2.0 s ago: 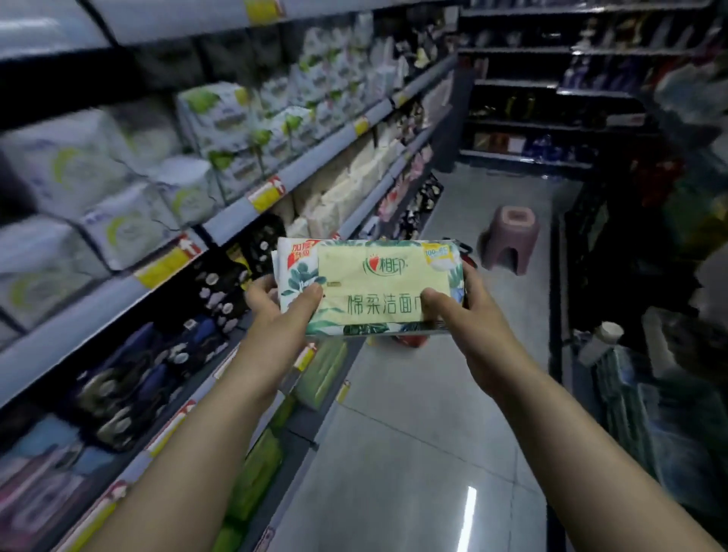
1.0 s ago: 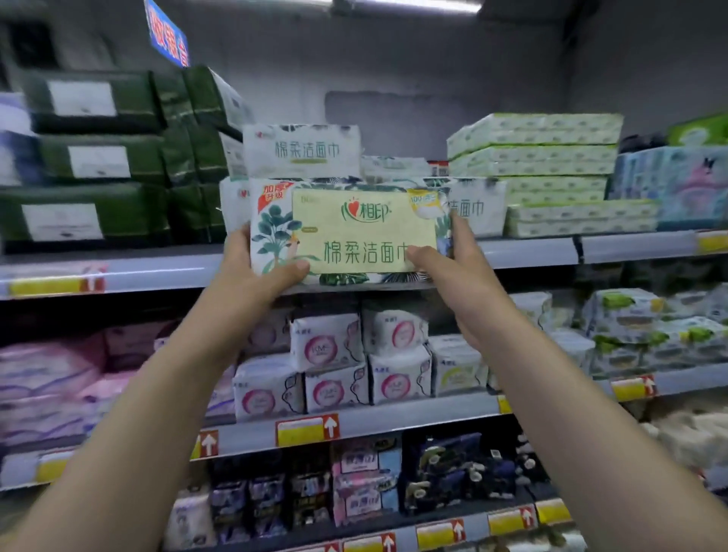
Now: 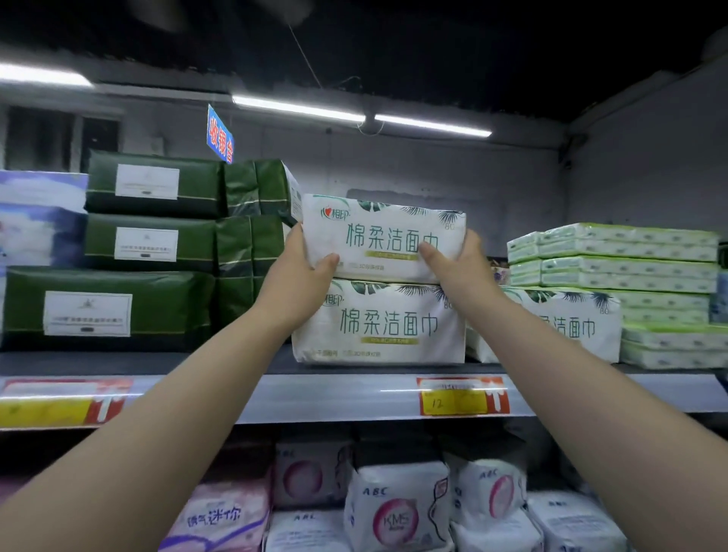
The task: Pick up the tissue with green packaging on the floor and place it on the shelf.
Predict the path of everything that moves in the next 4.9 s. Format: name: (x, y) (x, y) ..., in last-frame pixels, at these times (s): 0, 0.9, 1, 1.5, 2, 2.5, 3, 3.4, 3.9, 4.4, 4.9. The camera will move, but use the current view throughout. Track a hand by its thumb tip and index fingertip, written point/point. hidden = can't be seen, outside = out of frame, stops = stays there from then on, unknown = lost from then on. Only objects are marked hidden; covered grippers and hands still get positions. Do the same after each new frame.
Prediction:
left hand: (333, 251)/(321, 225) (541, 463)/(493, 363) (609, 551)/(549, 426) outside unknown
right hand: (423, 238)/(452, 228) (571, 472)/(574, 387) (646, 548)/(639, 443) outside unknown

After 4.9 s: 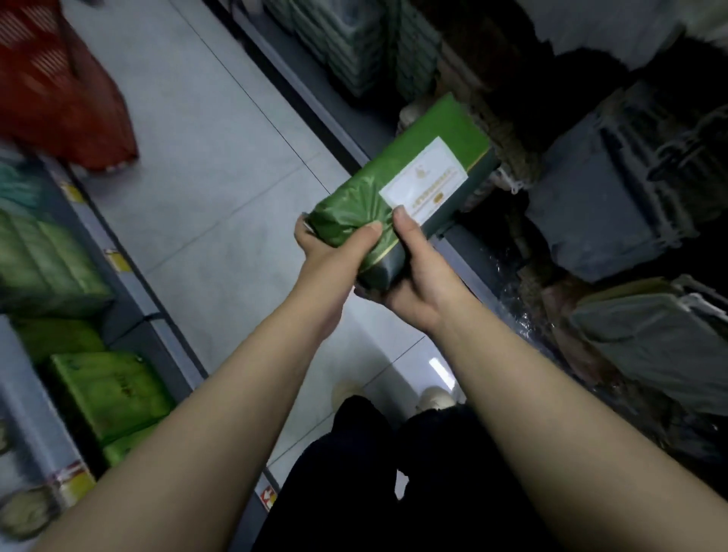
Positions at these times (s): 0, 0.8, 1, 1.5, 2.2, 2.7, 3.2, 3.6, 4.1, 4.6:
green tissue pack: (404, 191) (227, 276) (55, 228) hidden hidden hidden hidden hidden hidden hidden
left hand: (379, 222)/(327, 216) (17, 253)/(115, 248) outside unknown
right hand: (384, 211)/(372, 223) (280, 138)/(280, 125) (157, 13)/(213, 83) unknown

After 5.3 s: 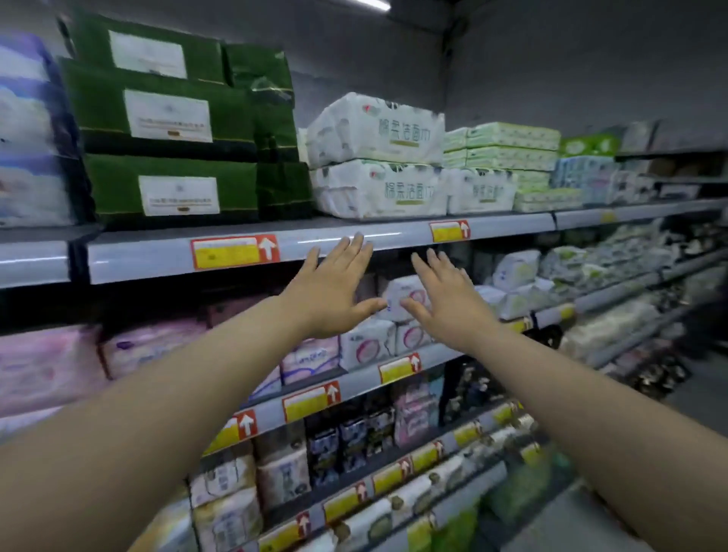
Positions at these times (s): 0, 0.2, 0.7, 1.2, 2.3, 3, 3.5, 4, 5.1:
green tissue pack: hidden hidden hidden outside outside outside outside (397, 483) (144, 98)
left hand: (385, 296)/(369, 236) (466, 344)/(455, 282) outside/(619, 540) outside outside outside outside (354, 448)/(345, 425) (66, 94)/outside
right hand: (400, 295)/(414, 250) (474, 347)/(494, 300) outside outside outside outside outside (494, 494)/(502, 481) (224, 98)/(257, 95)

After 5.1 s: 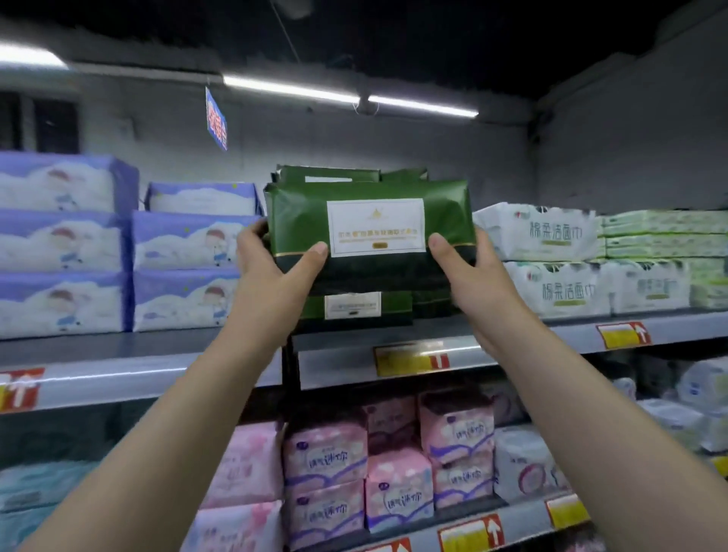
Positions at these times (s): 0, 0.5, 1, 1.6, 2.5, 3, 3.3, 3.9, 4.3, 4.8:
green tissue pack: (371, 234) (356, 148) (342, 174) stops
left hand: (321, 238)/(274, 216) (305, 159)/(287, 133) (298, 189)/(289, 169) (351, 234)/(323, 191) outside unknown
right hand: (431, 228)/(444, 219) (400, 153)/(415, 147) (378, 186)/(398, 176) (397, 247)/(420, 209) outside unknown

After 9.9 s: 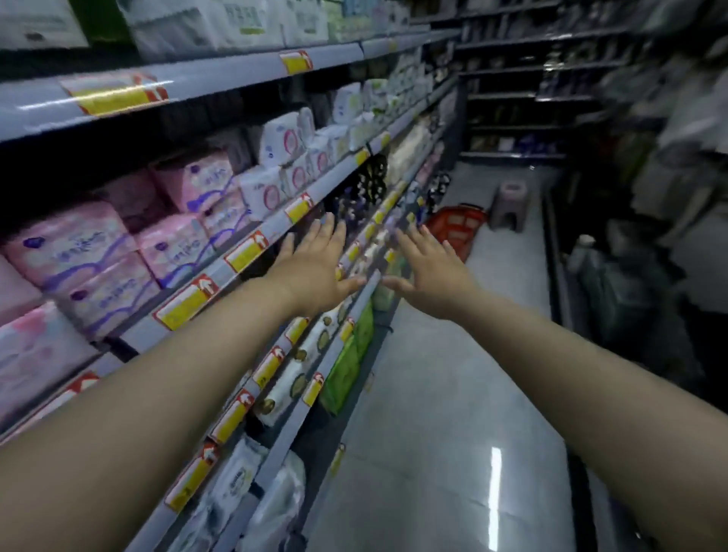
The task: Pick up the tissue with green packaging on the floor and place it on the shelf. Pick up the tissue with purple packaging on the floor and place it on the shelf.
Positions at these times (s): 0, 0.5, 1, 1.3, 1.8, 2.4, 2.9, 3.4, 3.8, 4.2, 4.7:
purple cartoon tissue pack: hidden outside outside outside outside outside outside outside outside (349, 525) (77, 459)
left hand: (365, 275)/(342, 216) (599, 537)/(594, 432) outside outside outside outside outside outside (422, 551)/(427, 537) (293, 433)/(310, 429) outside
right hand: (380, 274)/(397, 226) outside/(727, 521) outside outside outside outside outside outside outside outside/(413, 498) (177, 440)/(223, 371)

